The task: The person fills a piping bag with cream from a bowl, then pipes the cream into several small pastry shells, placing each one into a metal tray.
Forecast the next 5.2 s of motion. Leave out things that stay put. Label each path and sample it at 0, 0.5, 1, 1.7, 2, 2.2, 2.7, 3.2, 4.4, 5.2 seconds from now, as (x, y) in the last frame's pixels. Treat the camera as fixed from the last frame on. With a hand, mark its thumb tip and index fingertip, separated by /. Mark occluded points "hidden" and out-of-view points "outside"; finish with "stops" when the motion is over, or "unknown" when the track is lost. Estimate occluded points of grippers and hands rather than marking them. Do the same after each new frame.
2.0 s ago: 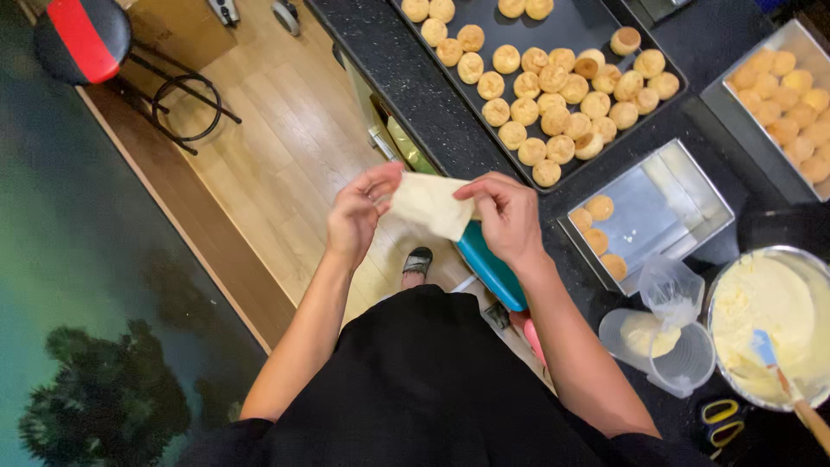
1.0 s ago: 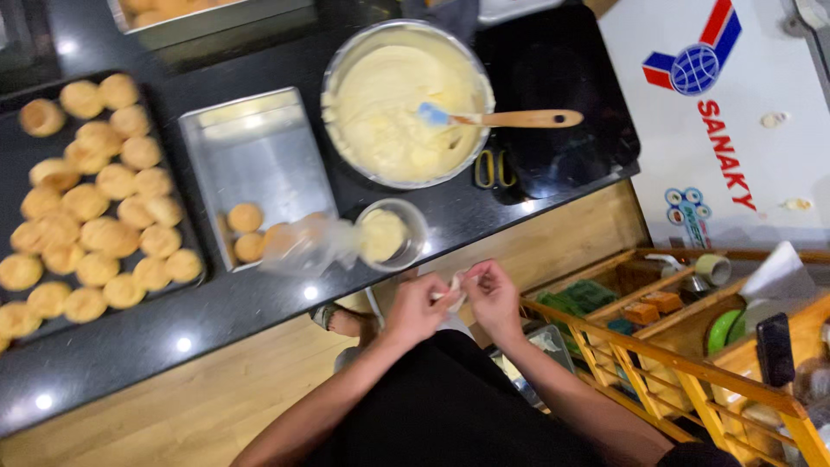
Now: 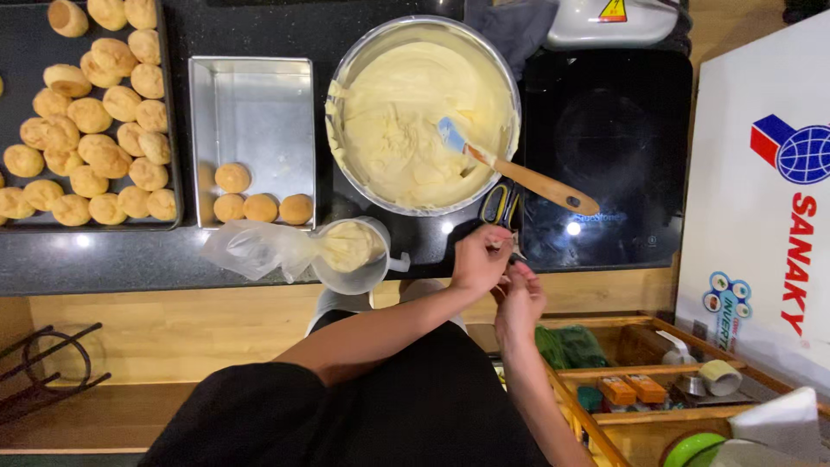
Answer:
white paper tissue: (507, 249) (504, 200) (471, 214) stops
clear piping bag of cream: (340, 246) (340, 246) (340, 246) (304, 235) (299, 235) (337, 187) (459, 101) (475, 129) hidden (472, 236)
left hand: (508, 239)/(505, 235) (508, 206)/(506, 199) (377, 319)/(377, 320) (247, 233)/(288, 198) (167, 155)/(254, 228) (265, 117)/(309, 168) (398, 159)/(388, 67) (438, 169)/(474, 105) outside outside
right hand: (514, 268)/(517, 265) (495, 270)/(494, 267) (449, 275)/(453, 268) (312, 259)/(297, 249) (287, 217)/(279, 205) (280, 199)/(276, 141) (493, 60)/(450, 70) (449, 128)/(430, 105) unknown

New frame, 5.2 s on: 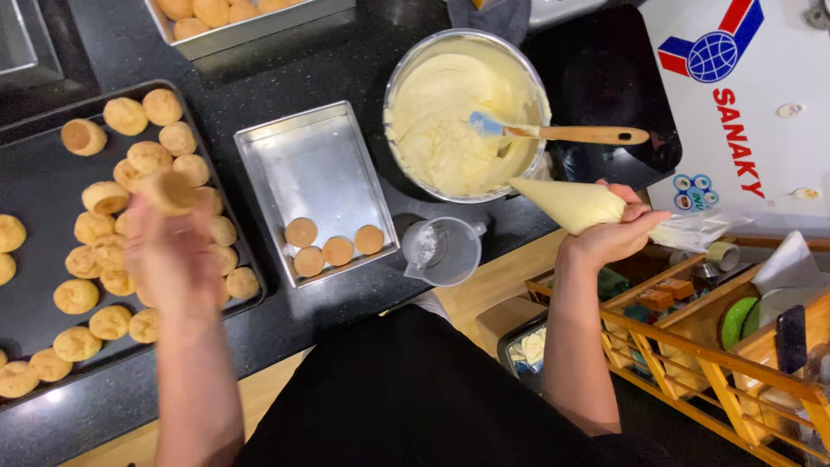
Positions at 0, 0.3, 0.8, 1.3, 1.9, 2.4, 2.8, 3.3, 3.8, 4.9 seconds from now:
clear piping bag of cream: (581, 208) (609, 200) (568, 179) (561, 182) (565, 187) (564, 190) (565, 190) (566, 190) (567, 189) (568, 182)
small round pastry shell: (171, 192) (429, 155) (537, 170) (506, 190) (494, 199) (495, 199) (493, 196) (491, 196) (486, 194) (477, 191)
left hand: (157, 201)/(153, 185) (356, 170)/(376, 148) (455, 184)/(461, 157) (453, 207)/(446, 171) (461, 210)/(449, 176) (467, 210)/(455, 177) (469, 209)/(456, 175) (470, 208)/(456, 175) (469, 206)/(456, 173) (464, 200)/(454, 173)
right hand: (673, 220)/(628, 216) (706, 212)/(665, 213) (662, 154)/(633, 178) (672, 143)/(631, 170) (672, 137)/(631, 174) (669, 143)/(630, 177) (665, 144)/(629, 176) (664, 144)/(629, 174) (663, 145)/(630, 175) (660, 137)/(630, 165)

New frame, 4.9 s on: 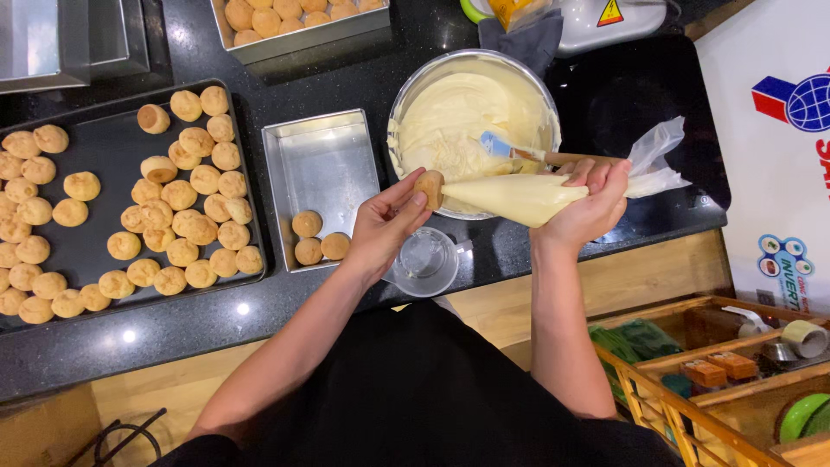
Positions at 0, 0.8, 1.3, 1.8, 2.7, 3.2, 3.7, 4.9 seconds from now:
clear piping bag of cream: (529, 197) (529, 192) (530, 192) (532, 193) (550, 194) (561, 190) hidden (348, 185)
small round pastry shell: (428, 189) (428, 181) (430, 178) (427, 184) (349, 202) (324, 221) stops
small round pastry shell: (49, 285) (49, 285) (49, 285) (49, 285) (49, 285) (49, 285) (49, 285) (196, 203)
left hand: (421, 197)/(423, 171) (432, 199)/(425, 164) (436, 197)/(424, 155) (436, 205)/(431, 161) (351, 214)/(355, 189) (288, 238)/(295, 205) (80, 291)/(62, 289) (195, 213)/(195, 187)
right hand: (629, 165)/(595, 190) (628, 167)/(595, 188) (628, 170)/(594, 189) (632, 169)/(599, 191) (653, 173)/(619, 194) (635, 173)/(620, 185) unknown

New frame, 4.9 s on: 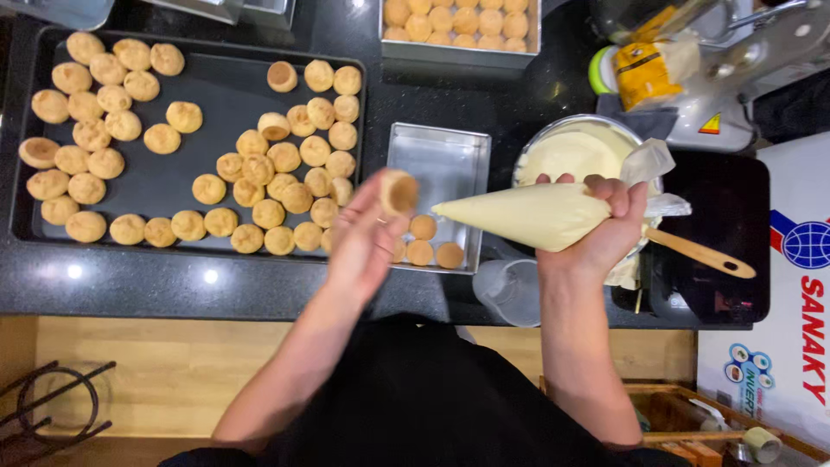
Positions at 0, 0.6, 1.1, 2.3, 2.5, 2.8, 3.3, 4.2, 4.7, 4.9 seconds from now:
clear piping bag of cream: (538, 215) (637, 250) (682, 260) (682, 252) (679, 250) (679, 252) (673, 253) (668, 253) (658, 250) (664, 247)
small round pastry shell: (398, 193) (527, 222) (560, 227) (575, 225) (576, 224) (576, 225) (574, 226) (572, 227) (571, 223) (555, 217)
left hand: (381, 201)/(383, 176) (515, 233)/(515, 200) (555, 240)/(553, 208) (573, 234)/(569, 205) (572, 233)/(570, 205) (572, 234)/(569, 206) (571, 234)/(568, 206) (574, 240)/(562, 210) (574, 235)/(567, 205) (556, 224)/(552, 199)
right hand: (649, 188)/(615, 213) (776, 235)/(720, 256) (828, 248)/(758, 273) (812, 236)/(752, 259) (808, 237)/(750, 256) (803, 235)/(745, 256) (797, 238)/(743, 258) (780, 242)/(735, 260) (761, 249)/(722, 264) (776, 254)/(737, 266)

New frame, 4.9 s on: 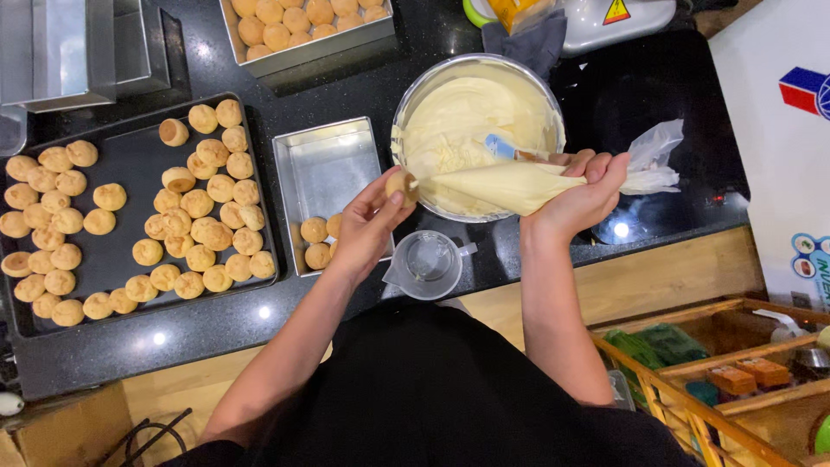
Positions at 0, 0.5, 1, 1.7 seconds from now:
clear piping bag of cream: (516, 185) (531, 193) stops
left hand: (400, 196)/(401, 170) (406, 199)/(395, 171) (367, 192)/(388, 192) (391, 196)/(381, 179)
right hand: (629, 156)/(594, 182) (642, 166)/(606, 190) (643, 167)/(609, 196) (633, 168)/(602, 196)

